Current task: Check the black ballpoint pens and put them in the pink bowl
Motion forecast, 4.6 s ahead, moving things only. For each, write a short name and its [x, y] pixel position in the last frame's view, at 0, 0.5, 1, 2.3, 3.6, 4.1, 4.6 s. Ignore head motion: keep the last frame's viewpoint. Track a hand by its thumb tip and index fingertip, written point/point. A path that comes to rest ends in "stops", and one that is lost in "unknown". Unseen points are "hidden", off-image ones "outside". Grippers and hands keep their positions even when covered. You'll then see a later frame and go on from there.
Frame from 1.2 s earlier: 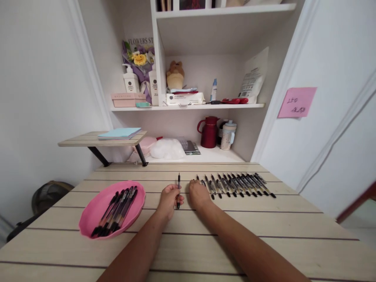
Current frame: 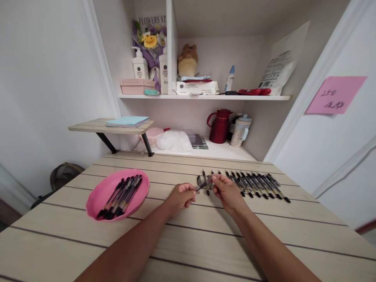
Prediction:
black ballpoint pen: [200, 187] [192, 177] [196, 173] stops
left hand: [197, 194]/[198, 195] [192, 184]/[192, 184] [195, 180]/[195, 180] stops
right hand: [213, 177]/[212, 177] [206, 165]/[206, 167] [208, 163]/[207, 164] [206, 165]/[204, 168] [203, 169]/[201, 168] [203, 170]/[203, 171] [202, 169]/[200, 168]

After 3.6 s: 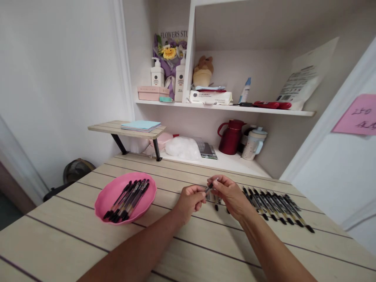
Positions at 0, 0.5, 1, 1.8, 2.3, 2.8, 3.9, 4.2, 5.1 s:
black ballpoint pen: [207, 190] [208, 190] [207, 188] [193, 183] [201, 185] [206, 189] [205, 191] [197, 170] hidden
clear and black pen cap: hidden hidden hidden [206, 191] [221, 177] [220, 176] [214, 185] [203, 165] hidden
left hand: [206, 194]/[207, 195] [206, 195]/[206, 195] [205, 194]/[205, 195] [194, 186]/[194, 186] [200, 192]/[200, 192] [203, 197]/[204, 196] [203, 198]/[203, 198] [190, 178]/[190, 178] [188, 194]/[188, 195]
right hand: [215, 182]/[213, 180] [215, 182]/[215, 184] [214, 182]/[212, 179] [209, 198]/[207, 202] [218, 182]/[218, 181] [221, 176]/[220, 173] [209, 183]/[210, 184] [231, 171]/[227, 176] [226, 182]/[228, 189]

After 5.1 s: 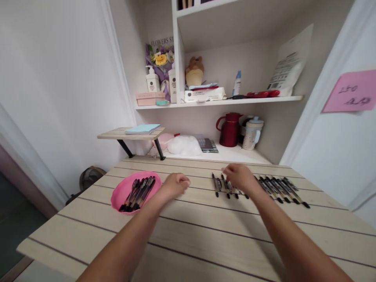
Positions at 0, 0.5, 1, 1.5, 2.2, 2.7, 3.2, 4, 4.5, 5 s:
black ballpoint pen: [215, 185] [203, 182] [193, 179] [194, 180] [204, 182] stops
left hand: [188, 183]/[188, 185] [200, 183]/[199, 187] [196, 184]/[197, 186] [199, 185]/[199, 187] [205, 187]/[207, 193] stops
right hand: [223, 171]/[225, 176] [207, 190]/[209, 192] [222, 180]/[223, 182] [224, 188]/[219, 187] [217, 166]/[217, 168] [211, 170]/[212, 174] [210, 171]/[208, 172] [209, 173]/[208, 173] [209, 173]/[211, 176] [209, 172]/[207, 173]

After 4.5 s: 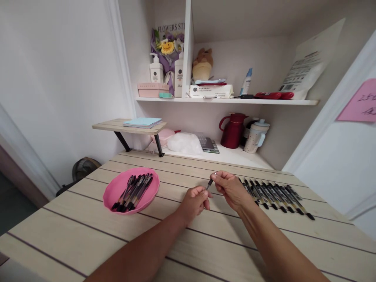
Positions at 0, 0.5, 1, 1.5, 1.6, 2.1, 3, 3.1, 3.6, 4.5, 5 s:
black ballpoint pen: [209, 185] [209, 184] [205, 180] [205, 182] [207, 182] [209, 184] [208, 187] [208, 187] [208, 186] [207, 187] [203, 176]
clear and black pen cap: [222, 184] [222, 184] [222, 184] [216, 179] [219, 171] [218, 169] [213, 179] [212, 179] [212, 179] [212, 180] [209, 171]
left hand: [210, 192]/[211, 197] [208, 192]/[210, 197] [205, 189]/[207, 194] [206, 190]/[208, 195] [206, 191]/[208, 196] [208, 193]/[210, 198] [209, 194]/[212, 200] [209, 194]/[212, 200] [207, 194]/[212, 195] [208, 196]/[212, 187] [199, 184]/[203, 176]
right hand: [213, 176]/[214, 179] [213, 175]/[210, 175] [224, 170]/[221, 173] [220, 184]/[218, 179] [221, 176]/[218, 173] [217, 172]/[219, 166] [214, 179]/[211, 175] [213, 179]/[211, 175] [212, 177]/[211, 175] [213, 175]/[213, 174] [218, 170]/[217, 170]

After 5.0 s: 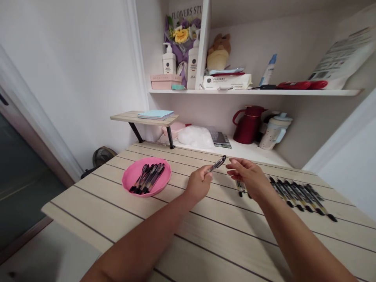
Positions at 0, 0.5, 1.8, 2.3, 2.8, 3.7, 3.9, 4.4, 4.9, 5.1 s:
black ballpoint pen: [214, 167] [149, 167] hidden hidden hidden hidden hidden hidden hidden hidden
black ballpoint pen: [239, 189] [239, 189] [215, 168] [231, 171] [225, 162] stops
clear and black pen cap: [220, 162] [152, 162] hidden hidden hidden hidden hidden hidden hidden hidden
left hand: [210, 174]/[214, 167] [147, 171]/[148, 172] [219, 173]/[221, 174] [230, 180]/[233, 179] [222, 171]/[224, 169] stops
right hand: [231, 162]/[229, 163] [250, 157]/[248, 160] [242, 186]/[245, 190] [247, 181]/[250, 180] [236, 153]/[236, 154] [230, 156]/[231, 161] [229, 158]/[228, 159] stops

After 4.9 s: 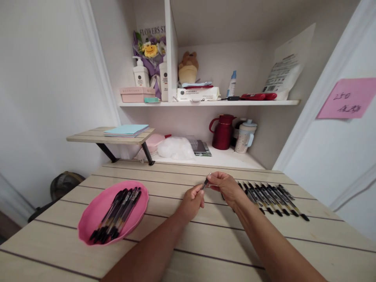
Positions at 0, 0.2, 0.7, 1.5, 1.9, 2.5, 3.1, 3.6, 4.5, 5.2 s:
black ballpoint pen: [204, 185] [206, 183] [206, 183] [207, 185] [206, 184] [207, 184] [207, 184] [205, 186] [195, 172] [122, 195]
black ballpoint pen: [233, 206] [233, 206] [233, 206] [233, 206] [233, 206] [233, 206] [233, 206] [233, 206] [233, 206] [221, 215]
clear and black pen cap: [223, 197] [223, 197] [223, 197] [223, 197] [220, 191] [221, 167] [212, 175] [210, 178] [199, 168] [124, 190]
left hand: [205, 192]/[208, 187] [205, 192]/[208, 186] [205, 192]/[208, 187] [206, 193]/[209, 187] [205, 193]/[208, 187] [206, 193]/[209, 188] [206, 194]/[210, 189] [205, 194]/[210, 197] [192, 183]/[192, 185] [118, 206]/[117, 212]
right hand: [208, 177]/[209, 178] [209, 176]/[209, 177] [210, 176]/[210, 176] [213, 176]/[213, 179] [221, 194]/[220, 189] [219, 168]/[218, 165] [210, 179]/[209, 177] [207, 182]/[207, 180] [238, 183]/[239, 191] [223, 212]/[226, 218]

